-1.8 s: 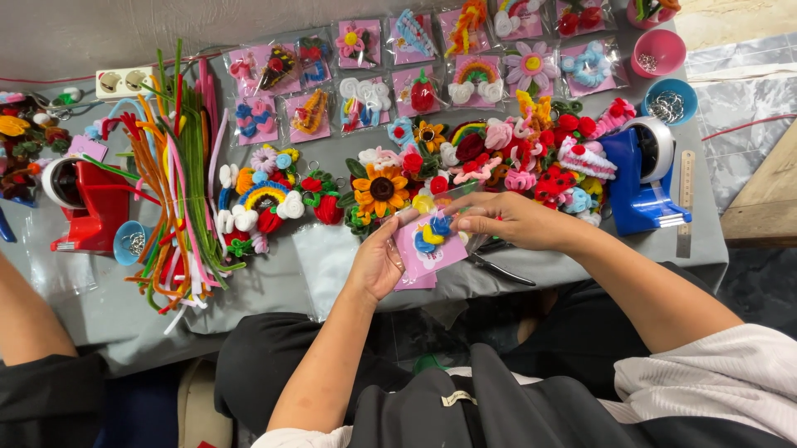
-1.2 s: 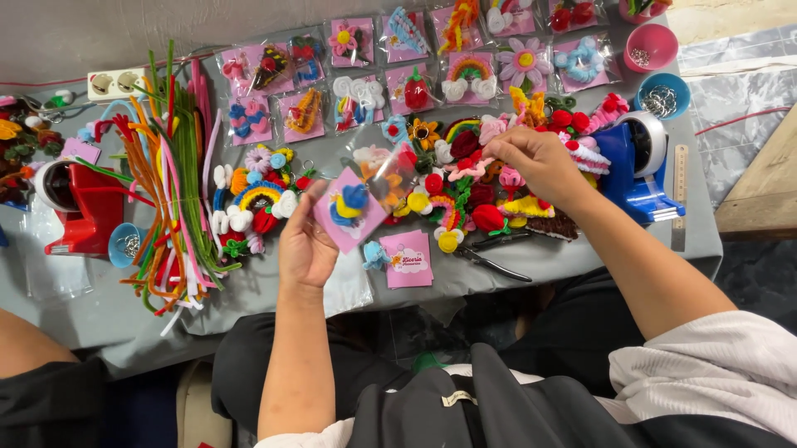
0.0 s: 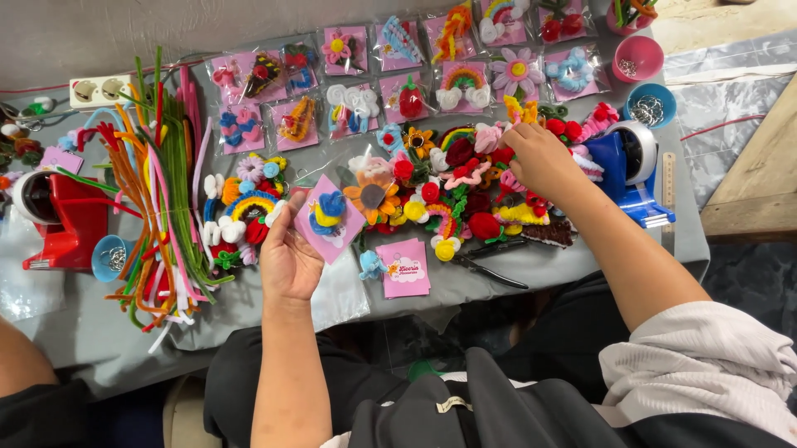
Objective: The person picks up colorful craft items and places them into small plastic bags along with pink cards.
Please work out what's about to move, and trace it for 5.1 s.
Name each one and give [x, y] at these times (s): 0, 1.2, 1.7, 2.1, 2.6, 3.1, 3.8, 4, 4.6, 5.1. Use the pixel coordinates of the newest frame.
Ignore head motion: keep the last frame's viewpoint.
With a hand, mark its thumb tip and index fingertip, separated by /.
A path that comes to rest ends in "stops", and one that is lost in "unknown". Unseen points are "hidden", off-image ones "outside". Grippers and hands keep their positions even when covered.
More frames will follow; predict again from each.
clear bag with pink card and blue-yellow craft: [330, 214] [329, 216] [330, 215] [332, 214] [339, 210] [343, 209] [350, 209] stops
yellow hearts craft with pink center: hidden hidden hidden hidden [579, 183] [576, 176] [582, 164] [571, 160] [532, 161] [518, 166]
white and pink cake-slice craft: [585, 163] [585, 163] [585, 163] [585, 163] [571, 143] [562, 148] stops
left hand: [282, 212]/[297, 198] [284, 213]/[300, 198] [286, 213]/[302, 199] [289, 212]/[303, 200] [296, 209]/[310, 198] [297, 206]/[313, 195] [303, 205]/[320, 194] stops
right hand: [514, 166]/[505, 144] [561, 134]/[548, 127] [540, 147]/[533, 141] [551, 150]/[552, 138] [595, 172]/[580, 171] [589, 187]/[577, 167] [589, 172]/[590, 162] [580, 157]/[572, 157] [544, 153]/[541, 154] [529, 170]/[520, 154]

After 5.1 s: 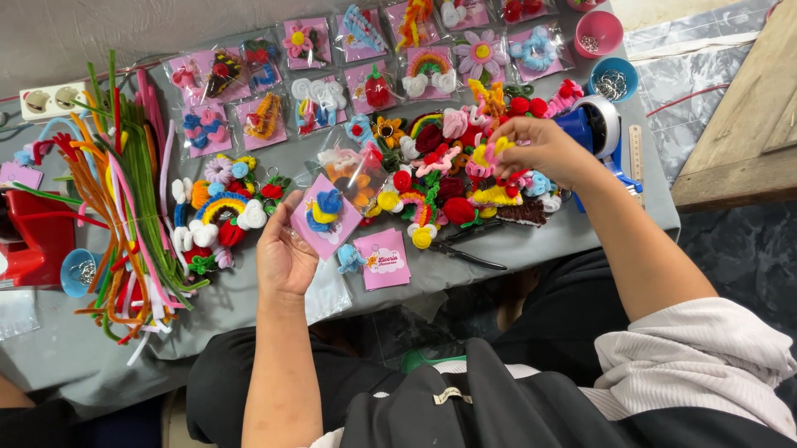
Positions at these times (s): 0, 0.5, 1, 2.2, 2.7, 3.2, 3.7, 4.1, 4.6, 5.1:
pink and yellow hearts craft: hidden hidden hidden hidden [435, 226] [445, 219] [468, 170] hidden hidden hidden
yellow hearts craft with pink center: [491, 153] [484, 164] stops
right hand: [502, 156]/[492, 141] [478, 213]/[469, 196] [451, 225]/[449, 224] [453, 200]/[447, 201] [448, 222]/[446, 209] [451, 225]/[451, 215] [473, 163]/[469, 162] [425, 186]/[425, 171] [440, 174]/[452, 166] [435, 197]/[432, 180]

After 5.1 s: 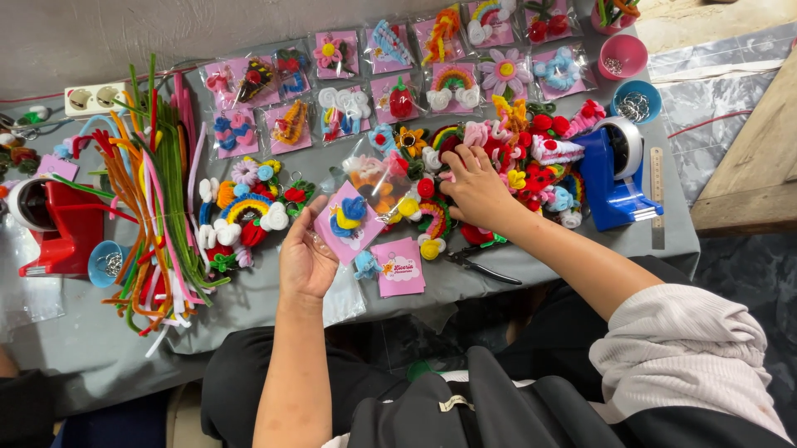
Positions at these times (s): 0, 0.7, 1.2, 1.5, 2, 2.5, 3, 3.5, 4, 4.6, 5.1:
clear bag with pink card and blue-yellow craft: [350, 217] [349, 216] [348, 216] [349, 216] [347, 215] [324, 211] [312, 210] [282, 209] [285, 203] [292, 208] [294, 208]
rainbow craft with yellow and white ends: [431, 214] [431, 214] [431, 214] [431, 214] [431, 214] [431, 214] [434, 223] [442, 233] stops
left hand: [304, 213]/[320, 201] [303, 213]/[319, 202] [301, 212]/[317, 199] [301, 213]/[317, 201] [301, 211]/[317, 199] [275, 210]/[291, 196] [265, 211]/[280, 198] [236, 210]/[249, 198] [242, 208]/[253, 192] [250, 209]/[262, 197] [253, 208]/[266, 197]
right hand: [454, 206]/[452, 189] [451, 212]/[429, 188] [473, 207]/[468, 190] [469, 169]/[467, 166] [441, 203]/[436, 177] [453, 197]/[461, 188] [437, 218]/[439, 205] [443, 234]/[445, 214] [457, 177]/[464, 173] [582, 101]/[565, 95] [575, 136]/[565, 152]

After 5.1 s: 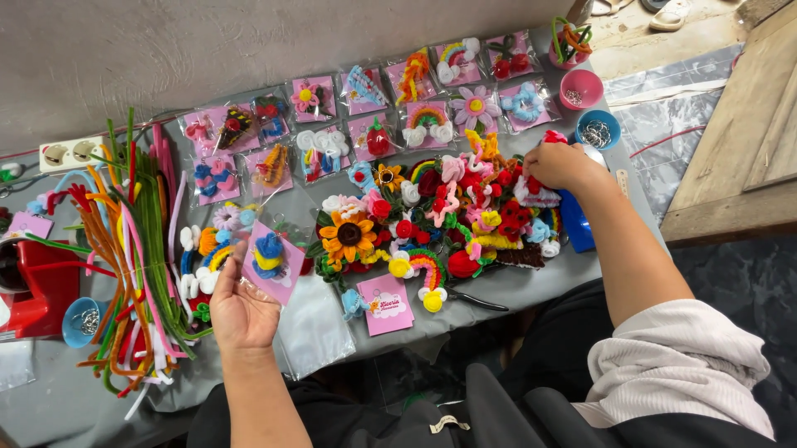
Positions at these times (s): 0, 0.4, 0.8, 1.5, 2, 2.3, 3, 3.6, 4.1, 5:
clear bag with pink card and blue-yellow craft: [269, 255] [272, 253] [274, 256] [274, 255] [275, 255] [276, 257] [281, 255] [282, 255] [279, 267] [270, 276]
orange and yellow pipe-cleaner craft: [483, 146] [484, 147] [482, 144] [502, 137] [513, 149] [512, 141] stops
light pink wavy craft with red center: [445, 205] [445, 205] [445, 205] [445, 205] [445, 205] [445, 205] [445, 205] [445, 205] [438, 211] [396, 202]
light pink tulip craft: [452, 169] [452, 169] [452, 169] [452, 169] [452, 169] [452, 169] [454, 169] [470, 168] [446, 166] [446, 166]
left hand: [227, 258]/[240, 247] [229, 257]/[243, 243] [231, 257]/[245, 241] [231, 259]/[245, 243] [233, 258]/[247, 242] [233, 258]/[248, 242] [238, 258]/[253, 241] [238, 258]/[253, 243] [233, 269]/[248, 254] [221, 280]/[237, 262]
right hand: [534, 166]/[527, 181] [484, 168]/[491, 141] [475, 166]/[489, 136] [512, 146]/[517, 135] [527, 155]/[526, 149] [478, 170]/[474, 161] [460, 190]/[449, 174] [467, 179]/[470, 160] [450, 197]/[451, 198] [482, 201]/[480, 195]

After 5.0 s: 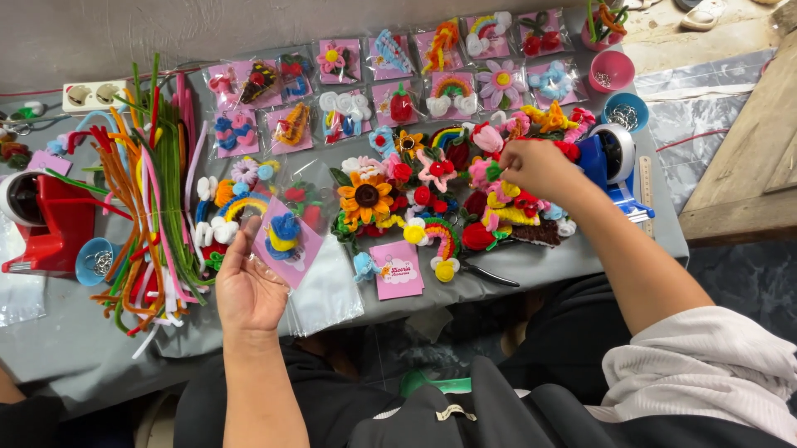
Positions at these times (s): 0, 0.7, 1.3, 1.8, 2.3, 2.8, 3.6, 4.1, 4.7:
clear bag with pink card and blue-yellow craft: [285, 235] [286, 226] [289, 226] [294, 227] [296, 228] [296, 227] [306, 224] [325, 227] [343, 232]
pink and yellow hearts craft: [491, 219] [491, 219] [491, 219] [491, 219] hidden hidden [481, 212] [495, 158] [502, 144]
rainbow craft with yellow and white ends: [441, 233] [441, 233] [441, 233] [430, 231] [436, 217] [454, 193] [443, 208] stops
small pink flower with green stem: [483, 171] [457, 153] [451, 164] stops
left hand: [236, 235]/[254, 218] [240, 226]/[257, 212] [238, 226]/[258, 210] [245, 228]/[263, 212] [245, 228]/[265, 212] [246, 228]/[265, 212] [255, 225]/[276, 211] [273, 224]/[294, 210] [294, 226]/[314, 214]
right hand: [508, 178]/[506, 172] [486, 167]/[481, 155] [446, 238]/[443, 227] [422, 256]/[441, 232] [439, 219]/[439, 197] [450, 198]/[451, 172] [487, 219]/[476, 208] [496, 149]/[486, 147] [506, 144]/[496, 116]

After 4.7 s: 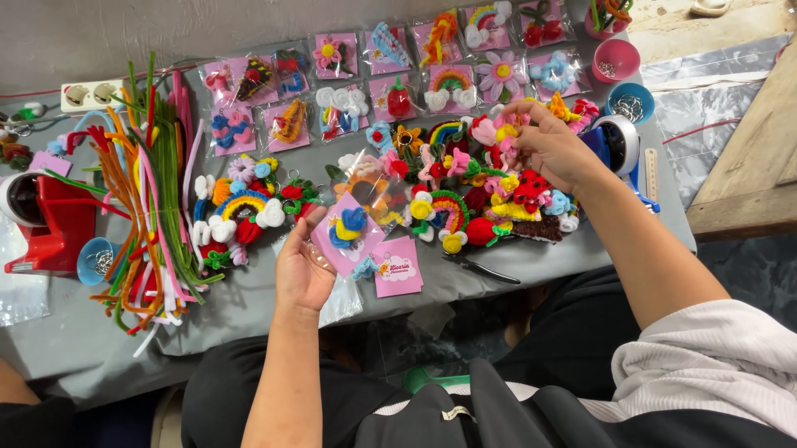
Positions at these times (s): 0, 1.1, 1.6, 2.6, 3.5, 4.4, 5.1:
clear bag with pink card and blue-yellow craft: [349, 228] [342, 228] [348, 224] [351, 225] [360, 229] [394, 238] [399, 237]
pink and yellow hearts craft: [508, 137] [519, 147] [519, 147] [524, 130] [475, 167] [436, 201] [410, 216]
left hand: [300, 222]/[320, 210] [290, 223]/[312, 211] [295, 217]/[317, 205] [301, 220]/[322, 209] [309, 222]/[330, 211] [343, 220]/[363, 214] [355, 218]/[380, 214]
right hand: [513, 137]/[502, 108] [537, 182]/[541, 180] [526, 300]/[529, 307] [524, 137]/[513, 130] [495, 172]/[493, 162] [462, 198]/[458, 189] [433, 213]/[431, 201]

